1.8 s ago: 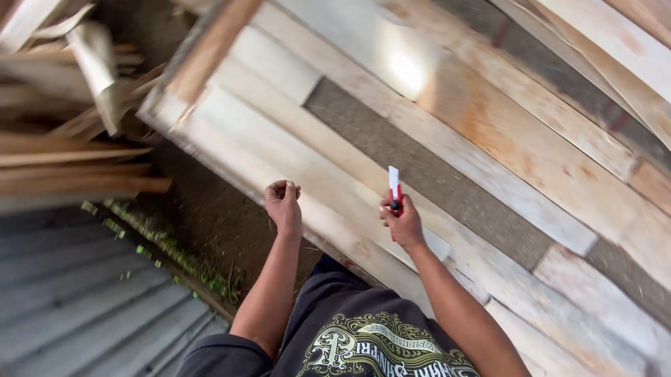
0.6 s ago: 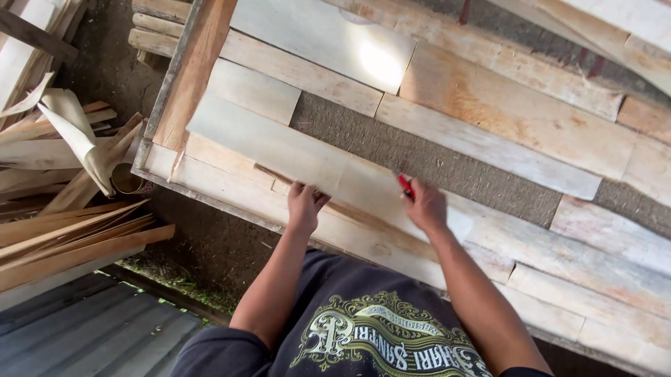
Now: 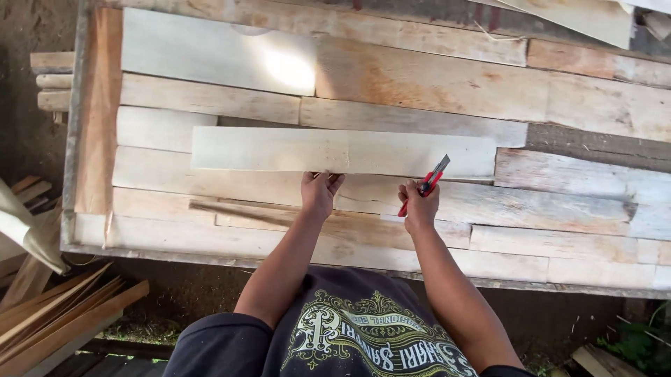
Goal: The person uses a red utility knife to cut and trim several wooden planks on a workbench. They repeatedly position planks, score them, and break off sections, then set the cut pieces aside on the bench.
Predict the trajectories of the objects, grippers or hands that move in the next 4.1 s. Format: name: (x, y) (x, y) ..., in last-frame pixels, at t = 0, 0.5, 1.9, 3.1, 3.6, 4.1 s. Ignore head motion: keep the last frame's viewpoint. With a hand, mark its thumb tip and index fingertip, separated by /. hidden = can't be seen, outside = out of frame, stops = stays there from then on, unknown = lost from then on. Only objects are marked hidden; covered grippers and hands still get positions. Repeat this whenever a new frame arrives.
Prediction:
red utility knife: (428, 183) (441, 182) (432, 179) (431, 183) (432, 181) (370, 226)
wide pale veneer strip: (342, 152) (355, 155) stops
long tapered veneer strip: (299, 221) (299, 221) (299, 221) (299, 221) (299, 221) (313, 222)
left hand: (326, 170)/(323, 168) (336, 171)/(332, 171) (327, 166)/(328, 173) (307, 172)/(285, 148) (307, 174)/(285, 149) (308, 235)/(309, 214)
right hand: (408, 180)/(419, 183) (423, 178)/(432, 179) (417, 178)/(426, 178) (423, 191)/(439, 178) (422, 188)/(437, 175) (369, 240)/(374, 227)

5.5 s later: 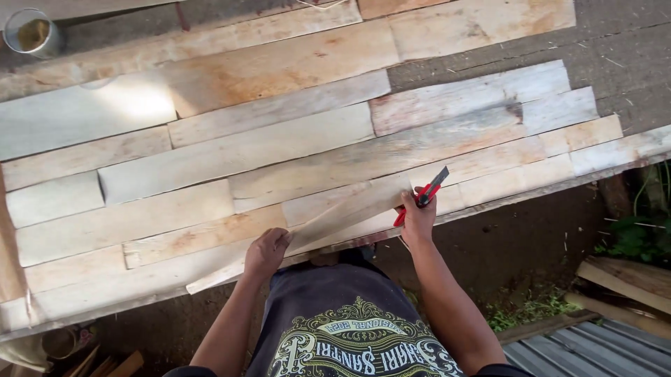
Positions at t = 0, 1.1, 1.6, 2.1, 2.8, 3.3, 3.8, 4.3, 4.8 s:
red utility knife: (425, 195) (446, 146) (447, 142) (504, 139) (508, 137) (513, 143) (484, 152) (460, 123) (457, 105)
long tapered veneer strip: (309, 234) (364, 156) (395, 147) (443, 154) (470, 140) (478, 143) (421, 160) (344, 127) (282, 117)
left hand: (290, 237)/(287, 234) (359, 171)/(356, 165) (391, 157)/(389, 146) (461, 158)/(461, 144) (471, 140)/(470, 142) (487, 140)/(481, 143) (464, 155)/(462, 146) (376, 124)/(379, 99) (318, 118)/(318, 93)
right hand: (404, 191)/(418, 189) (428, 137)/(436, 137) (427, 136)/(437, 128) (484, 136)/(488, 130) (486, 139)/(494, 135) (489, 142)/(496, 140) (467, 145)/(474, 142) (439, 121)/(447, 124) (440, 105)/(446, 105)

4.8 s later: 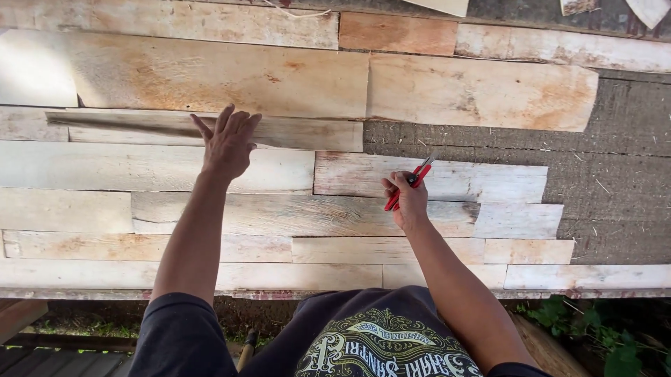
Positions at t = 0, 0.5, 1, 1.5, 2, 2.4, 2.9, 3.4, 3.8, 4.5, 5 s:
red utility knife: (412, 180) (411, 179) (405, 174) (420, 174) (418, 175) (418, 175) (435, 187) (532, 235) (610, 231) (645, 220) (654, 200)
long tapered veneer strip: (215, 128) (213, 128) (238, 131) (287, 138) (285, 131) (285, 132) (352, 153) (477, 205) (558, 202) (590, 170) (590, 174)
left hand: (253, 146)/(259, 118) (245, 146)/(249, 117) (269, 146)/(275, 119) (313, 154)/(320, 126) (311, 149)/(320, 122) (310, 149)/(320, 122) (372, 165)/(384, 139) (484, 224)/(509, 200) (565, 219)/(593, 201) (611, 189)/(610, 169) (614, 186)/(619, 168)
right hand: (395, 173)/(402, 175) (395, 173)/(402, 174) (388, 168)/(395, 165) (403, 170)/(411, 164) (403, 170)/(409, 164) (403, 170)/(409, 165) (415, 186)/(423, 176) (512, 231)/(514, 228) (594, 230)/(594, 225) (643, 222)/(633, 217) (649, 209)/(654, 194)

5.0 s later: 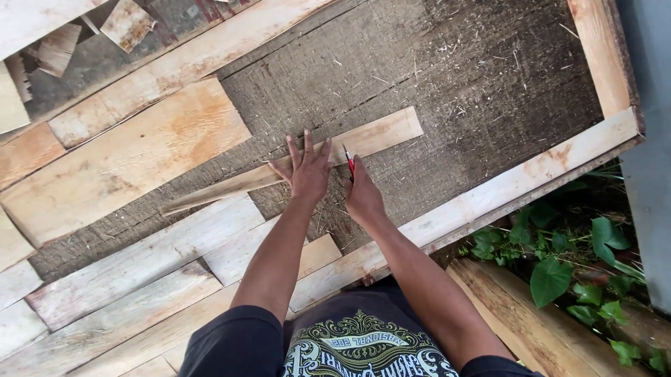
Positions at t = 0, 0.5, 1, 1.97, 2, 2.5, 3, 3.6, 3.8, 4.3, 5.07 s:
red utility knife: (351, 167) (347, 158) (347, 154) (361, 184) (360, 180) (347, 154) (346, 152) (347, 155) (348, 159) (353, 186) (360, 181)
long tapered veneer strip: (299, 165) (299, 167) (298, 165) (300, 165) (300, 164) (299, 166) (300, 166) (301, 165) (301, 166) (259, 178) (255, 179)
left hand: (330, 162)/(329, 140) (333, 164)/(330, 139) (331, 163)/(330, 138) (333, 163)/(329, 138) (332, 163)/(329, 138) (331, 163)/(329, 138) (331, 165)/(329, 138) (332, 163)/(330, 138) (333, 163)/(330, 138) (331, 163)/(328, 138) (336, 175)/(322, 161)
right hand: (345, 182)/(354, 157) (343, 171)/(352, 155) (344, 169)/(353, 163) (358, 199)/(364, 191) (356, 198)/(363, 189) (344, 170)/(352, 164) (342, 169)/(350, 164) (349, 174)/(354, 164) (349, 181)/(354, 172) (351, 208)/(355, 200) (351, 198)/(358, 192)

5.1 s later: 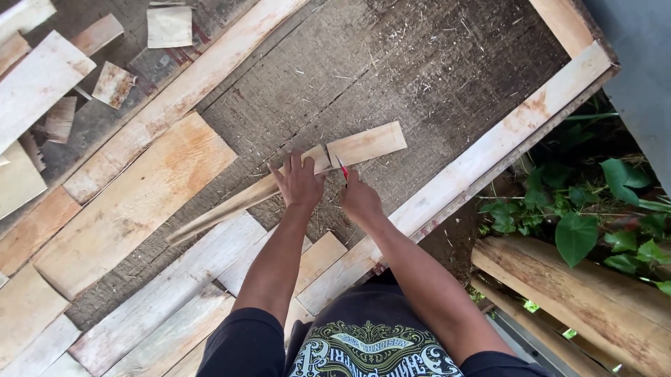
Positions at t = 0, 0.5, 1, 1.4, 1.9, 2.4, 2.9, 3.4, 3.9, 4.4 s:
red utility knife: (345, 173) (346, 172) (367, 173) (348, 175) (340, 178) (338, 178) (350, 183) (349, 178) (316, 129) (280, 57)
long tapered veneer strip: (252, 196) (253, 198) (253, 198) (251, 199) (250, 200) (251, 199) (250, 199) (249, 207) (193, 100) (168, 13)
left hand: (326, 176)/(310, 165) (322, 167)/(316, 164) (325, 166)/(319, 164) (327, 168)/(322, 167) (328, 169)/(323, 166) (326, 168)/(322, 166) (323, 173)/(318, 159) (320, 192)/(325, 188) (262, 192)/(257, 182) (227, 171)/(222, 162)
right hand: (340, 191)/(347, 184) (343, 187)/(348, 181) (358, 180)/(365, 180) (344, 189)/(350, 183) (340, 192)/(346, 184) (339, 195)/(344, 186) (337, 201)/(347, 192) (329, 180)/(342, 177) (293, 128)/(307, 125) (262, 51)/(281, 49)

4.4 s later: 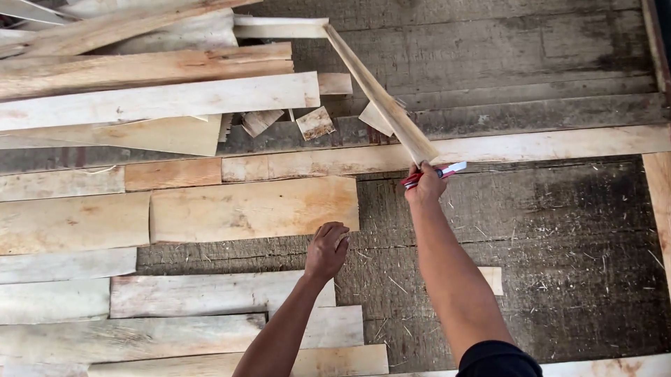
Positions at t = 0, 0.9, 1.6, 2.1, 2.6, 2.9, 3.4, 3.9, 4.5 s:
red utility knife: (432, 174) (480, 206) (456, 278) (432, 321) (476, 333) (477, 343) (480, 347) (481, 346) (478, 340)
long tapered veneer strip: (382, 98) (399, 89) hidden hidden hidden hidden hidden hidden hidden
short rectangular veneer piece: (486, 281) (486, 281) (466, 279) (431, 363) (434, 357) stops
left hand: (347, 239)/(348, 230) (360, 258)/(363, 249) (347, 338)/(345, 328) (372, 357)/(373, 345) (383, 352)/(387, 342) (384, 353)/(389, 344) (382, 360)/(388, 348) (388, 361)/(391, 346) (401, 376)/(400, 349)
right hand: (423, 162)/(436, 168) (461, 196)/(476, 199) (466, 290)/(466, 279) (435, 340)/(432, 323) (466, 345)/(470, 340) (466, 353)/(469, 348) (467, 356)/(470, 351) (468, 354)/(470, 350) (465, 349)/(468, 344)

